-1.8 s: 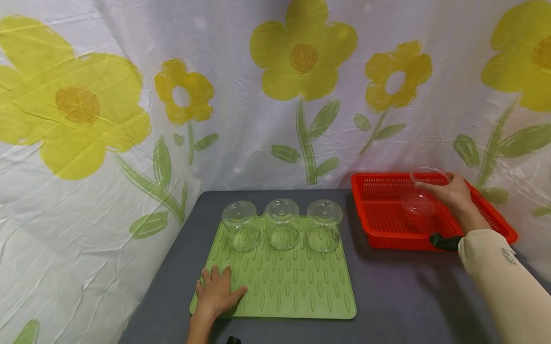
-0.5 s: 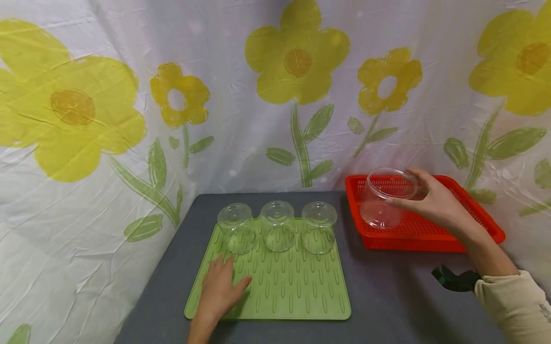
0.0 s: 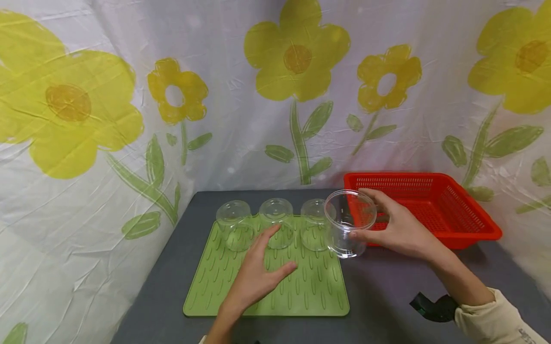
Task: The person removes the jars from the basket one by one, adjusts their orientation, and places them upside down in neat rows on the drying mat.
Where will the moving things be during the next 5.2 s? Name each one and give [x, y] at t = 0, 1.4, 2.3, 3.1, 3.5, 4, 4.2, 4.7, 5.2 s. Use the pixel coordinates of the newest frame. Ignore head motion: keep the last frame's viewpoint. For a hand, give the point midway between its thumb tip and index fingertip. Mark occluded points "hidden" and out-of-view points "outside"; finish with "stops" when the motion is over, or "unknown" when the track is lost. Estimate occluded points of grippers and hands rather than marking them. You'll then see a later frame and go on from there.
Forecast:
clear plastic jar: [348, 224] [308, 253] [309, 251] [307, 259] [308, 265] [309, 268] [307, 265] [312, 265] [314, 264]
left hand: [284, 242] [296, 248] [290, 246] [294, 246] [302, 252] [299, 254] [295, 252] [284, 248] [282, 247]
right hand: [348, 211] [318, 244] [314, 253] [312, 263] [312, 267] [312, 270] [315, 266] [325, 259] [324, 257]

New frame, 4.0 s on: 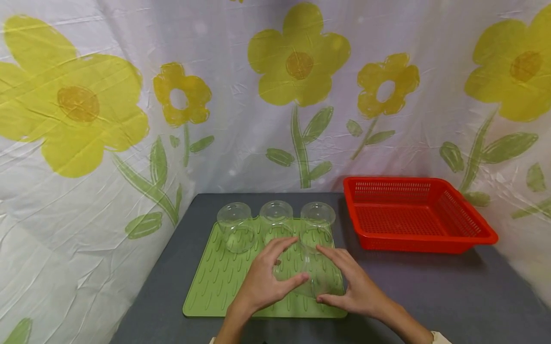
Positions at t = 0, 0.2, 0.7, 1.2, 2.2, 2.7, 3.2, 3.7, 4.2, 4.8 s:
left hand: [299, 254] [295, 252] [284, 248] [282, 247] [308, 270] [307, 272] [303, 268] [299, 262] [294, 263] [246, 249]
right hand: [311, 270] [314, 266] [324, 260] [324, 258] [314, 264] [312, 264] [316, 260] [318, 258] [312, 257] [312, 257]

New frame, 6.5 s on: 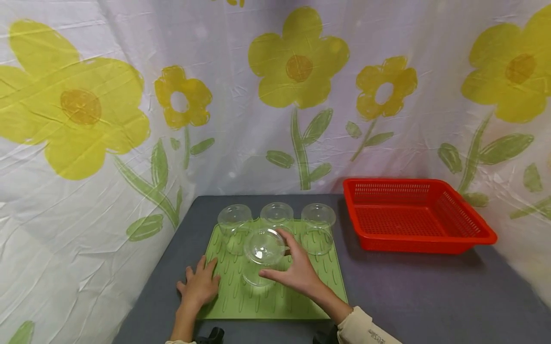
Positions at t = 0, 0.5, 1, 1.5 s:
clear plastic jar: [262, 257] [246, 259] [234, 260] hidden
right hand: [262, 249] [246, 249] [233, 249] unknown

